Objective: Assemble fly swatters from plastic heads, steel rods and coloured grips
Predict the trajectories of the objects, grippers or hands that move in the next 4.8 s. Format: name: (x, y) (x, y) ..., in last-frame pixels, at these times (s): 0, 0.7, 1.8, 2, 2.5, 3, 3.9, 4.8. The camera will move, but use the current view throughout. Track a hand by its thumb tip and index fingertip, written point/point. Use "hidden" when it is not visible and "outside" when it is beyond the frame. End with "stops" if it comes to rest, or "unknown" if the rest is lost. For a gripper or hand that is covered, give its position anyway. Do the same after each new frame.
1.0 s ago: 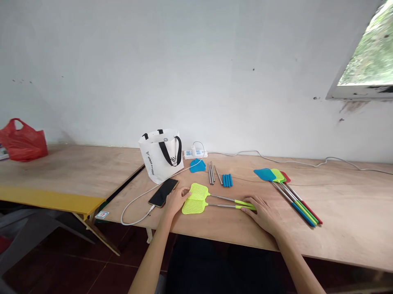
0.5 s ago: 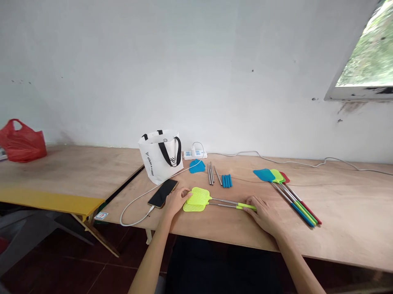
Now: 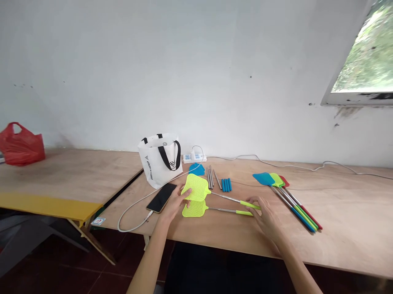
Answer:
lime green telescopic fly swatter: (220, 195) (219, 202) (213, 195) (213, 196) (221, 205) (216, 203) (213, 192) (230, 191)
left hand: (192, 189)/(194, 186) (220, 202)/(229, 203) (179, 182)/(187, 190) (190, 184)/(199, 189) (217, 199)/(228, 199) (222, 200)/(233, 204) (167, 178)/(174, 187) (174, 180)/(179, 188)
right hand: (249, 207)/(248, 205) (236, 212)/(231, 206) (264, 206)/(260, 207) (254, 207)/(249, 208) (240, 212)/(235, 209) (231, 213)/(227, 216) (275, 206)/(274, 204) (300, 191)/(293, 194)

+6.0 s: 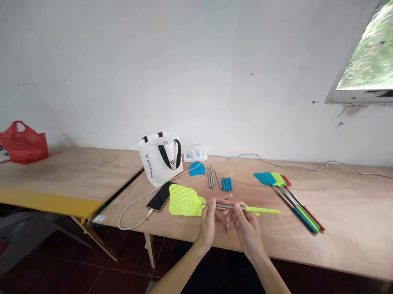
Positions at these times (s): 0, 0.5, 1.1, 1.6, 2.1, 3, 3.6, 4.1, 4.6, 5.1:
lime green telescopic fly swatter: (222, 206) (199, 195) (213, 202) (212, 199) (211, 193) (212, 201) (224, 209) (238, 211) (233, 204) (224, 202)
left hand: (216, 198)/(228, 203) (198, 187)/(206, 194) (207, 191)/(214, 201) (197, 187)/(206, 194) (164, 175)/(169, 189) (162, 180)/(166, 199) (179, 186)/(182, 207) (192, 187)/(188, 209) (173, 182)/(173, 200) (157, 180)/(168, 198)
right hand: (236, 206)/(228, 206) (221, 214)/(216, 217) (240, 208)/(242, 215) (242, 210)/(238, 209) (268, 208)/(264, 207) (266, 201)/(277, 214) (252, 203)/(259, 216) (258, 202)/(268, 217) (283, 197)/(287, 207) (290, 200)/(309, 219)

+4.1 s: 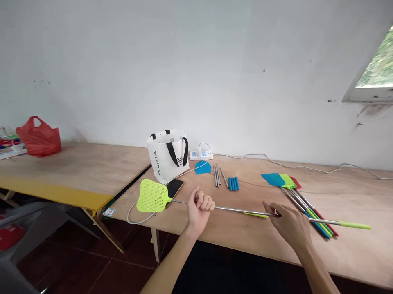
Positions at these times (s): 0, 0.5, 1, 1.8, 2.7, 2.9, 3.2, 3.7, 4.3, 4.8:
lime green telescopic fly swatter: (247, 212) (241, 204) (232, 202) (211, 212) (213, 206) (207, 211) (210, 217) (222, 198) (225, 203) (219, 197)
left hand: (200, 186)/(196, 208) (181, 180)/(181, 197) (166, 178)/(177, 195) (213, 198)/(222, 224) (199, 188)/(215, 208) (201, 193)/(220, 215) (214, 201)/(231, 232) (225, 196)/(234, 198) (229, 199)/(241, 205) (222, 192)/(231, 199)
right hand: (267, 204)/(278, 219) (294, 200)/(298, 210) (302, 203)/(322, 223) (250, 210)/(254, 221) (246, 215)/(249, 222) (240, 219)/(240, 225) (232, 227)/(233, 235) (241, 215)/(236, 215) (244, 213)/(237, 214) (245, 208)/(242, 207)

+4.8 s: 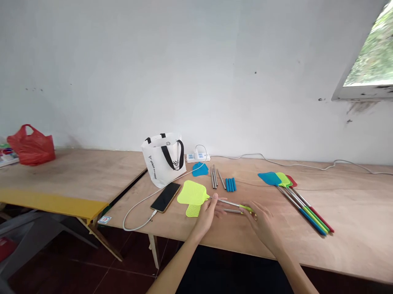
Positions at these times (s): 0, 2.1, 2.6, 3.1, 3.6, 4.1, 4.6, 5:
lime green telescopic fly swatter: (216, 199) (225, 202) stops
lime green telescopic fly swatter: (223, 210) (223, 210) (223, 210) (223, 210) (223, 212) (226, 201) (221, 201) (220, 207)
left hand: (218, 194)/(228, 201) (173, 199)/(172, 190) (170, 208)/(173, 192) (169, 209)/(171, 191) (169, 192)/(169, 190) (169, 189)/(166, 189) (220, 195)/(227, 194) (214, 197)/(224, 207)
right hand: (242, 209)/(239, 208) (242, 212)/(240, 214) (243, 212)/(240, 214) (243, 212)/(240, 214) (242, 213)/(240, 214) (246, 208)/(244, 209) (237, 209)/(233, 208) (232, 213)/(230, 213)

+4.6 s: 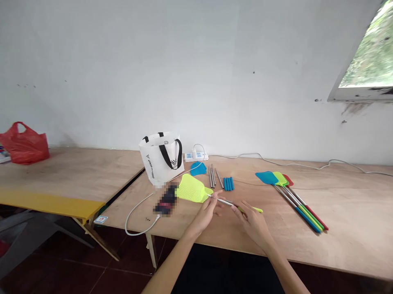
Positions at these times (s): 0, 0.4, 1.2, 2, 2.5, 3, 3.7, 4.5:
lime green telescopic fly swatter: (219, 199) (218, 206) (213, 190) (216, 200) (220, 205) (218, 203) (212, 191) (226, 205)
left hand: (218, 194)/(225, 193) (212, 196)/(222, 206) (157, 174)/(165, 183) (207, 191)/(221, 192) (221, 198)/(233, 198) (210, 195)/(221, 205) (155, 176)/(164, 180) (228, 201)/(239, 200)
right hand: (235, 207)/(230, 207) (229, 212)/(227, 212) (278, 204)/(278, 203) (251, 207)/(248, 210) (235, 212)/(230, 209) (239, 208)/(238, 210) (291, 204)/(289, 203) (238, 213)/(233, 209)

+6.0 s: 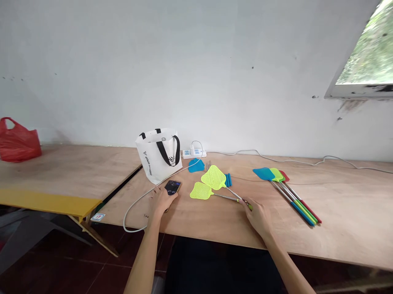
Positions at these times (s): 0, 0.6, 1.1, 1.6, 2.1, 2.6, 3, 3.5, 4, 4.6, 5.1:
lime green telescopic fly swatter: (228, 189) (222, 191) (214, 199) (200, 187) (235, 183) (247, 195) (242, 199) (235, 204) (225, 202) (219, 206) (223, 201)
left hand: (176, 193)/(166, 188) (205, 196)/(206, 198) (208, 188)/(218, 201) (141, 172)/(148, 183) (152, 172)/(159, 183) (170, 179)/(177, 192) (192, 185)/(196, 198) (209, 191)/(215, 200) (220, 195)/(230, 198) (225, 200)/(236, 201) (222, 196)/(226, 204)
right hand: (241, 201)/(239, 202) (238, 202)/(235, 205) (230, 207)/(226, 211) (298, 201)/(295, 199) (317, 192)/(370, 180) (326, 191)/(322, 201) (297, 196)/(285, 205) (252, 201)/(243, 203) (235, 201)/(225, 202) (236, 205)/(231, 212) (229, 202)/(224, 200)

